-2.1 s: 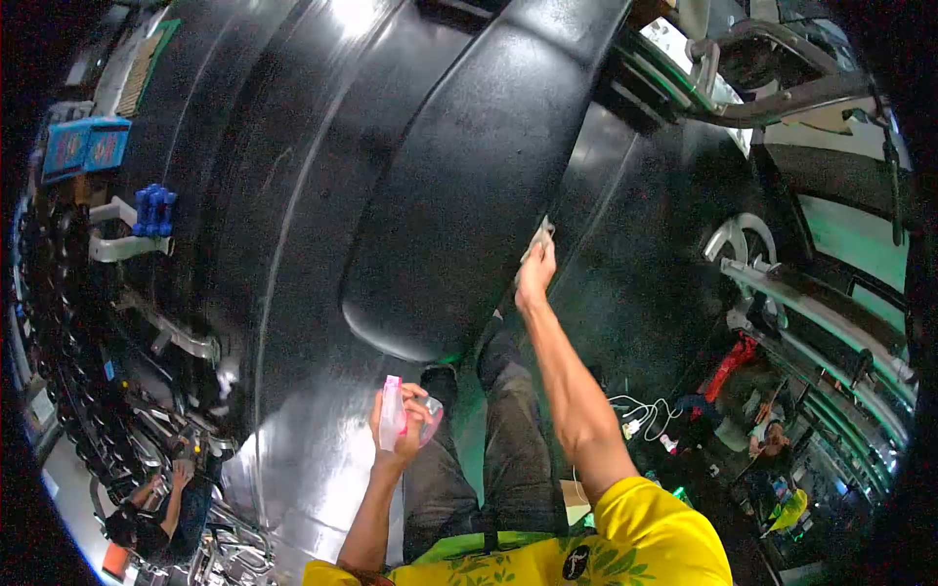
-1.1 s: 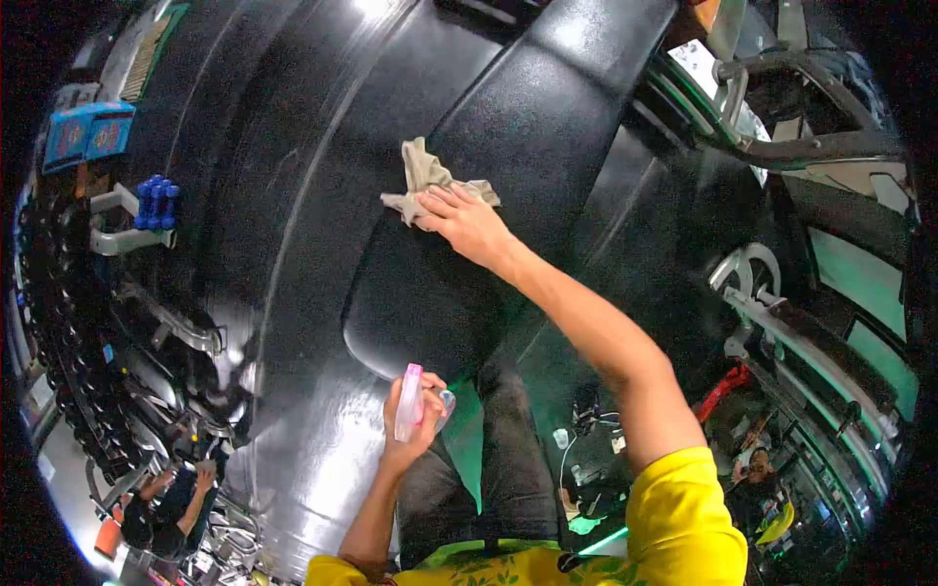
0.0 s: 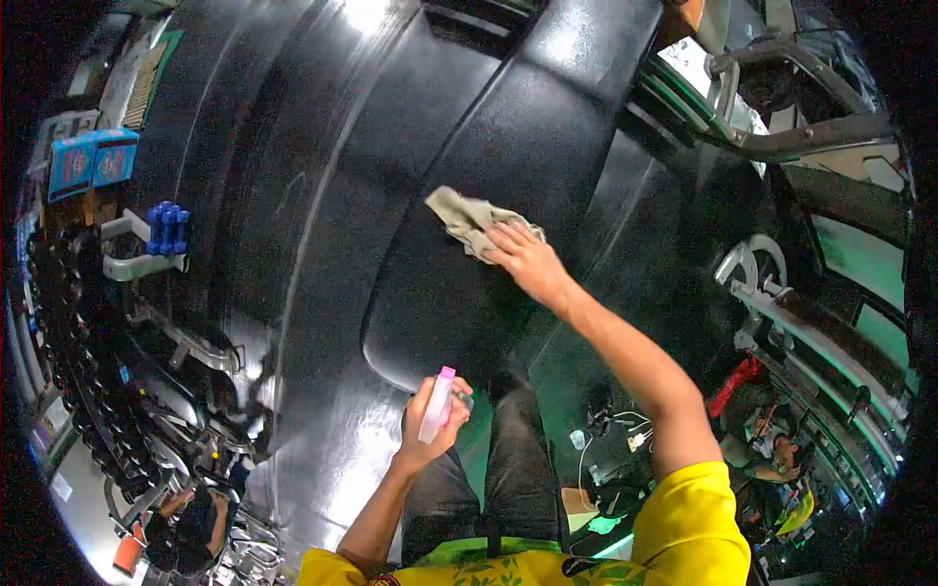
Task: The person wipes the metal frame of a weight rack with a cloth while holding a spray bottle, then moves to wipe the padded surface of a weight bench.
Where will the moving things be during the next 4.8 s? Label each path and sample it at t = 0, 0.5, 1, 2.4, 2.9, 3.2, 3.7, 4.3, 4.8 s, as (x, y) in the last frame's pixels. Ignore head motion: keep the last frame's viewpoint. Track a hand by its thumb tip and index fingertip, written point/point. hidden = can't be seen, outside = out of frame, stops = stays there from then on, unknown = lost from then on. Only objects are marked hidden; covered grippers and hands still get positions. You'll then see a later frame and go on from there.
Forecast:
beige cleaning cloth: (476, 223) (512, 240) (542, 232) (553, 289) (395, 382) (374, 358) (401, 152) (373, 329) (376, 329)
clear spray bottle with pink nozzle: (438, 406) (437, 400) (440, 405) (400, 435) (338, 450) (323, 449) (304, 439) (307, 455) (334, 460)
left hand: (466, 404)/(455, 388) (467, 400)/(454, 382) (467, 403)/(457, 387) (421, 434)/(412, 420) (354, 453)/(345, 429) (329, 452)/(325, 427) (309, 442)/(308, 420) (311, 457)/(311, 431) (342, 463)/(339, 439)
right hand: (508, 246)/(494, 238) (551, 260)/(532, 258) (559, 279)/(540, 265) (547, 298)/(554, 283) (408, 383)/(404, 373) (373, 351)/(370, 342) (439, 144)/(426, 115) (369, 358)/(362, 345) (412, 325)/(399, 316)

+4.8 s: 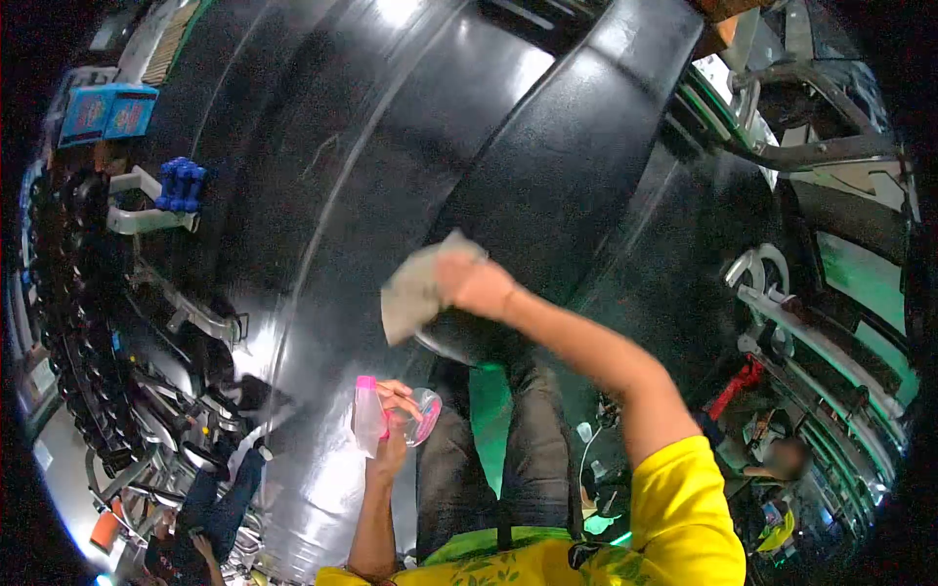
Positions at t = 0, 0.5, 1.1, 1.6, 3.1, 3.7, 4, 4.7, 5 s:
beige cleaning cloth: (421, 286) (416, 289) (521, 154) (446, 330) (475, 355) (595, 217) (456, 359) (602, 152) (593, 185)
clear spray bottle with pink nozzle: (385, 415) (406, 404) (415, 396) (423, 396) (435, 406) (447, 424) (447, 418) (431, 429) (417, 426)
left hand: (399, 417)/(390, 392) (423, 404)/(414, 382) (427, 395)/(427, 378) (437, 400)/(432, 374) (452, 407)/(443, 385) (458, 423)/(457, 404) (460, 419)/(453, 397) (446, 432)/(436, 402) (432, 430)/(425, 401)
right hand: (460, 284)/(446, 273) (445, 319)/(433, 298) (552, 184)/(540, 163) (471, 345)/(455, 336) (494, 374)/(483, 366) (583, 274)/(583, 247) (474, 399)/(463, 378) (595, 192)/(591, 165) (581, 233)/(577, 202)

